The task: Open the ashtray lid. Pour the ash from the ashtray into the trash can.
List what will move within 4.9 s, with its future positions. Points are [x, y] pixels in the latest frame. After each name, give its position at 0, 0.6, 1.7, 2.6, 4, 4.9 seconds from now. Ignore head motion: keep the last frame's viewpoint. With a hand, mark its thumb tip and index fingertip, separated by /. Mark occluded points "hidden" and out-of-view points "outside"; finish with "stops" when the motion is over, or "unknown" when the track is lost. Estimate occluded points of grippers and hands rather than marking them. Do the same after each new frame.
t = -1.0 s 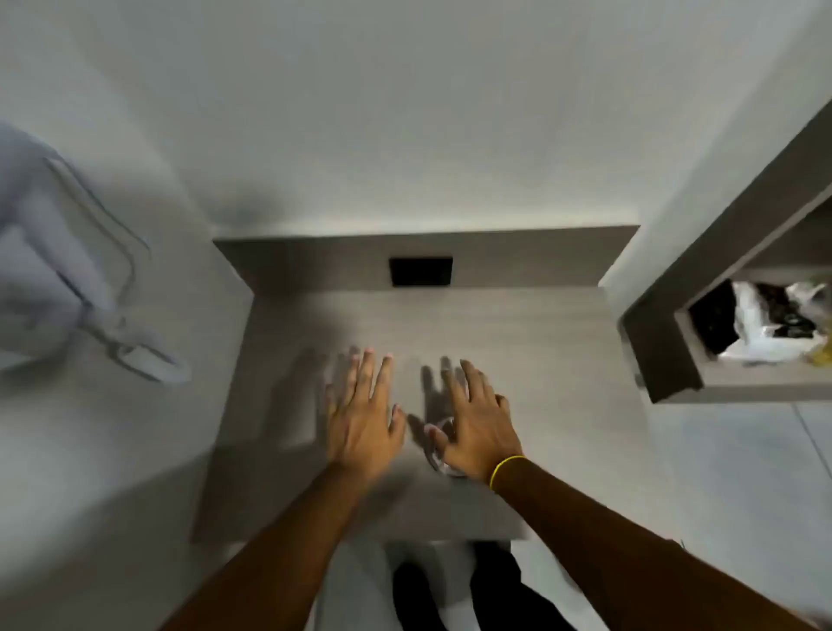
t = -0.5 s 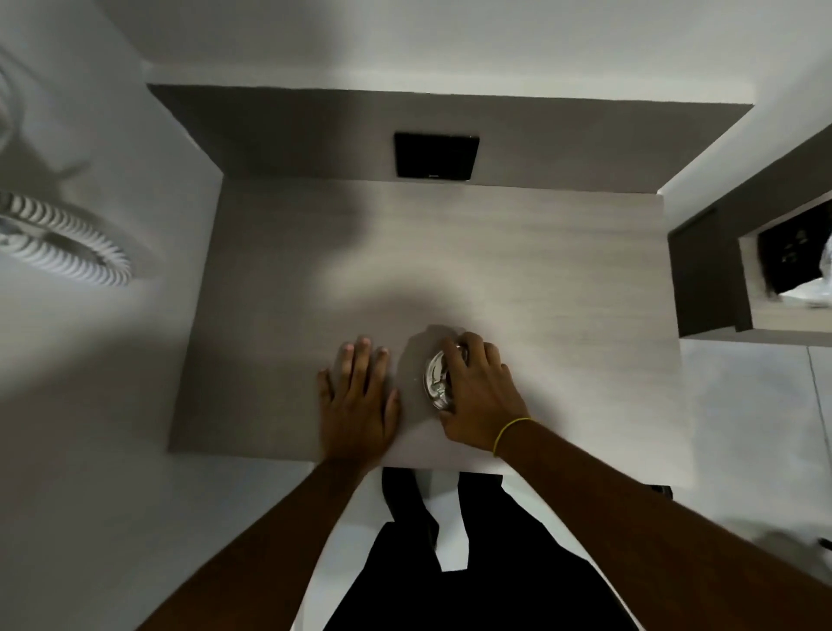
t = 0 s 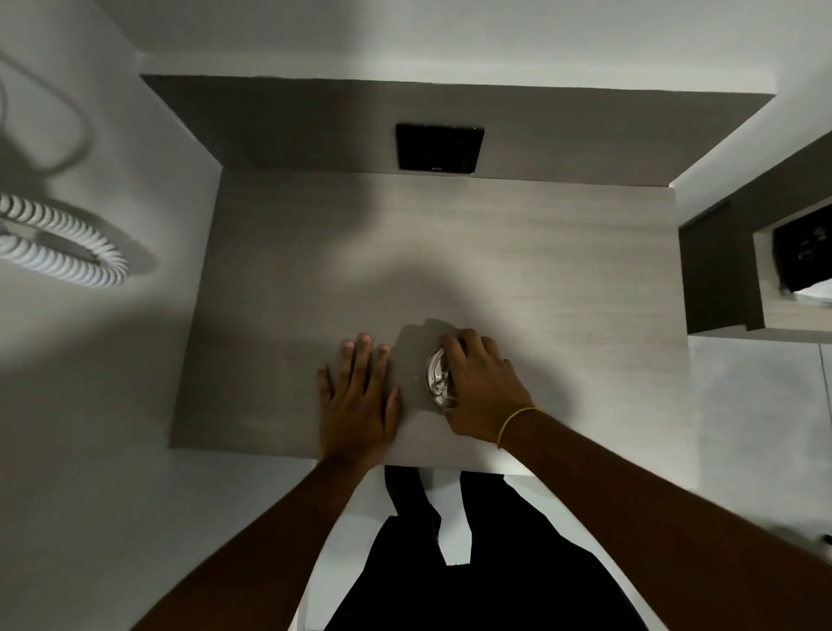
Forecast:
ring-shaped metal ashtray lid: [459, 377] [551, 371] [547, 378] stops
round metal ashtray bowl: hidden [459, 377] [471, 373] [757, 562] [650, 489] [686, 517]
left hand: [393, 389]/[376, 347] [391, 390]/[377, 348] [414, 384]/[399, 345] [716, 593]/[768, 569] [562, 517]/[597, 496] [625, 526]/[676, 502]
right hand: [446, 414]/[445, 339] [532, 405]/[556, 336] [501, 380]/[498, 354] [770, 601]/[809, 593] [645, 496]/[655, 463] [694, 534]/[698, 528]

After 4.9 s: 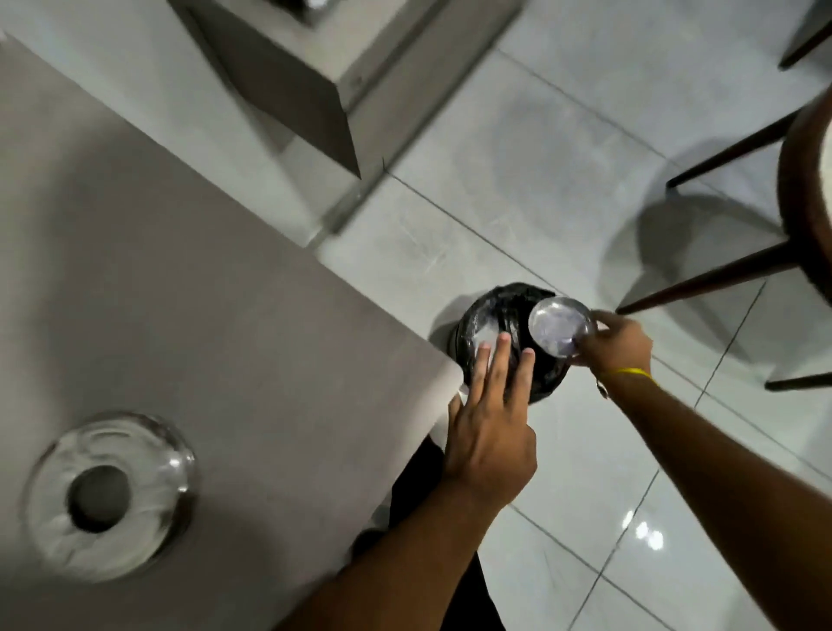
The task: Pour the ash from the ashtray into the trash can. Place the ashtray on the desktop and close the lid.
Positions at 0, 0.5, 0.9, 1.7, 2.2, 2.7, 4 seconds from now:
ring-shaped metal ashtray lid: [107, 496] [107, 496] [107, 496] [83, 492] [123, 481] outside outside
round metal ashtray bowl: [562, 327] hidden hidden outside stops
left hand: [518, 428]/[522, 348] [330, 264]/outside outside outside outside outside outside
right hand: [580, 336]/[579, 323] [495, 170]/[461, 81] outside outside outside outside outside

